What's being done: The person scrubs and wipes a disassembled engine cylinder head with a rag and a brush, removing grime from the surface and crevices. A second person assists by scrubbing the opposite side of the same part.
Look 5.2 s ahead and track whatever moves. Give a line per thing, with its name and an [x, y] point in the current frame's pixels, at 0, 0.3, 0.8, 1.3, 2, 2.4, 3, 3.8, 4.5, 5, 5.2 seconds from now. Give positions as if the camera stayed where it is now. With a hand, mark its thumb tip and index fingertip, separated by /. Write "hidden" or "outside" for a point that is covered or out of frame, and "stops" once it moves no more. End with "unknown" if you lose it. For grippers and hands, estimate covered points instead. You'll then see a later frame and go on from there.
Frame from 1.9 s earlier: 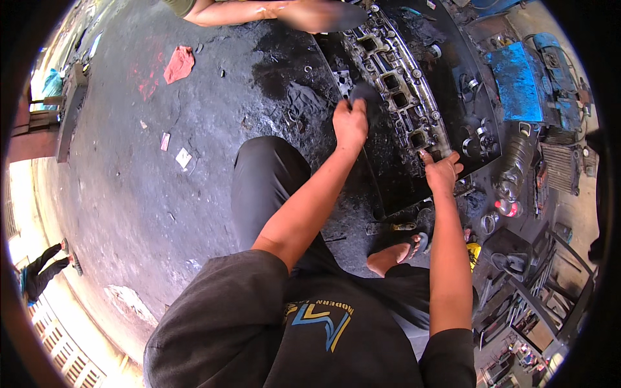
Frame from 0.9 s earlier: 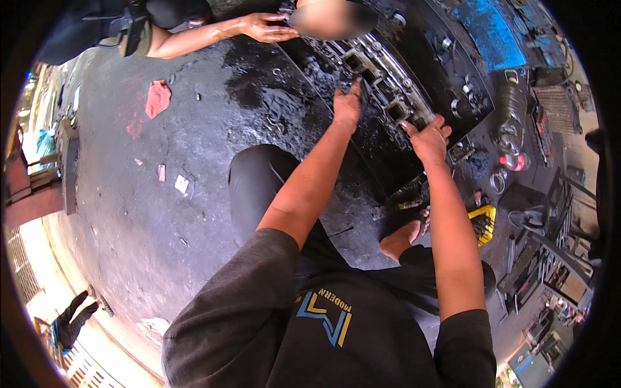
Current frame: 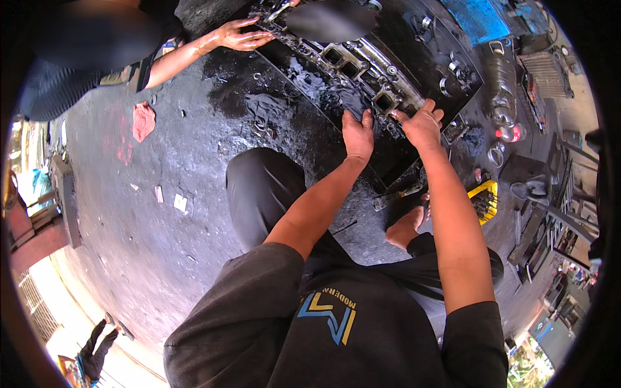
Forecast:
dark grey cleaning rag: [353, 103] [347, 98] [351, 111] [356, 98] [354, 100] [384, 140] [378, 144] [378, 140] [385, 124] [406, 129] [390, 128]
left hand: [367, 109]/[353, 105] [364, 101]/[343, 97] [357, 122]/[329, 109] [368, 115]/[348, 89] [361, 120]/[347, 91] [387, 141]/[375, 125] [363, 120]/[347, 97] [377, 124]/[369, 107] [371, 112]/[373, 107] stops
right hand: [395, 114]/[429, 104] [394, 113]/[429, 104] [392, 112]/[428, 103] [394, 112]/[430, 101] [392, 111]/[429, 102] [394, 112]/[429, 102] [406, 106]/[430, 90] [383, 154]/[389, 142] [383, 122]/[394, 107] [407, 130]/[414, 112] [394, 137]/[390, 121]

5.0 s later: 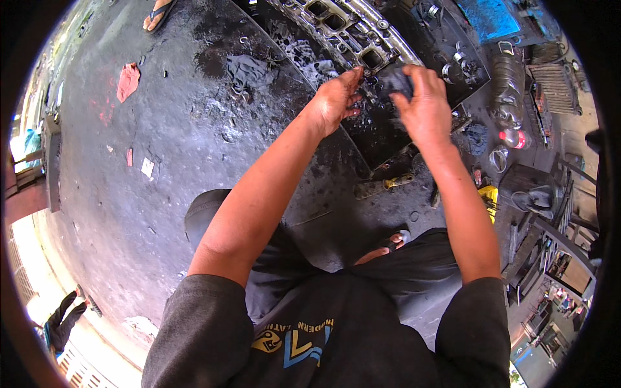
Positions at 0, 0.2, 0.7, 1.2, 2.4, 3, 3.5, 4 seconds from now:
dark grey cleaning rag: [396, 83] [377, 84] [398, 75] [383, 80] [385, 78] [378, 85] [382, 88] [399, 84]
right hand: [398, 95]/[407, 71] [383, 105]/[379, 84] [412, 92]/[413, 57] [391, 94]/[395, 69] [389, 92]/[393, 70] [380, 107]/[381, 73] [388, 102]/[391, 80] [409, 102]/[404, 71]

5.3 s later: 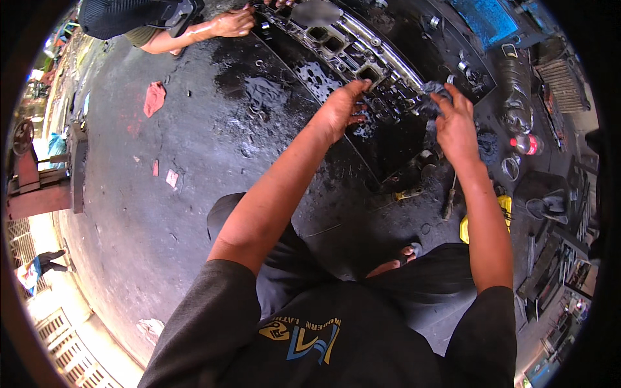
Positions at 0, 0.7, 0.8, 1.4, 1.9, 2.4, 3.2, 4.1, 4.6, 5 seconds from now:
dark grey cleaning rag: [435, 99] [432, 106] [430, 107] [431, 116] [446, 137] [395, 113] [402, 116] [424, 125] [428, 123] [429, 121]
left hand: [368, 81]/[367, 86] [367, 79]/[366, 83] [367, 79]/[367, 83] [366, 82]/[360, 85] [352, 85]/[345, 79] [345, 84]/[338, 78] [341, 89]/[337, 85] [355, 87]/[350, 82] [350, 84]/[345, 78] [351, 83]/[347, 77]
right hand: [442, 118]/[434, 94] [430, 116]/[437, 100] [428, 113]/[437, 104] [431, 119]/[438, 115] [456, 143]/[455, 147] [395, 105]/[391, 108] [391, 127]/[397, 114] [421, 112]/[418, 101] [429, 121]/[420, 107] [431, 120]/[419, 106]

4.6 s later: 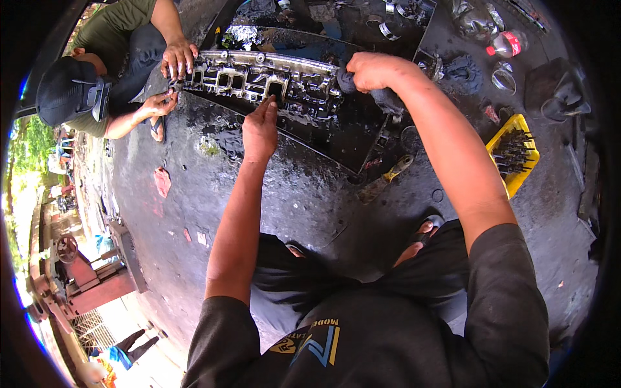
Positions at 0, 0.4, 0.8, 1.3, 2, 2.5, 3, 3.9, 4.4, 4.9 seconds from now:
dark grey cleaning rag: [371, 90] [370, 88] [380, 66] [369, 94] [365, 117] [355, 120] [353, 119] [354, 114] [342, 94] [345, 108]
left hand: [273, 104]/[271, 99] [272, 103]/[271, 97] [271, 104]/[271, 99] [277, 101]/[278, 96] [314, 95]/[312, 94] [307, 92]/[307, 96] [307, 93]/[307, 96] [274, 103]/[274, 97] stops
right hand: [367, 88]/[356, 79] [367, 86]/[352, 79] [372, 63]/[368, 52] [357, 93]/[364, 81] [376, 124]/[370, 97] [371, 127]/[360, 97] [366, 126]/[359, 96] [352, 102]/[350, 100] [333, 109]/[340, 86] [350, 112]/[349, 95]

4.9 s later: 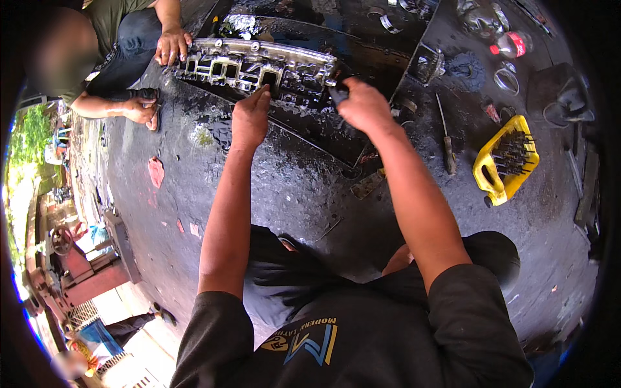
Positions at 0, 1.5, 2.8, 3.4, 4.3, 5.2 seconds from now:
dark grey cleaning rag: [342, 100] [351, 44] [283, 36] [246, 34] [293, 42] [303, 51]
left hand: [267, 93]/[267, 87] [280, 90]/[280, 85] [285, 90]/[286, 84] [287, 90]/[287, 83] [284, 92]/[284, 84] [236, 141]/[219, 130]
right hand: [346, 104]/[346, 87] [335, 43]/[348, 10] [278, 45]/[288, 31] [255, 41]/[243, 16] [294, 47]/[293, 28] [309, 60]/[312, 41]

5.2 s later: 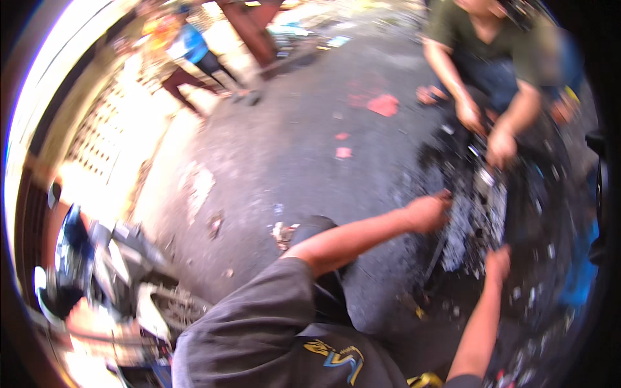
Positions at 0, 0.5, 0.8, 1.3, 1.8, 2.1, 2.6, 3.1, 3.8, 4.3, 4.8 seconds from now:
left hand: [448, 223]/[451, 205] [450, 216]/[456, 193] [434, 223]/[442, 200] [450, 225]/[456, 206] [432, 232]/[438, 214] [431, 232]/[438, 213] unknown

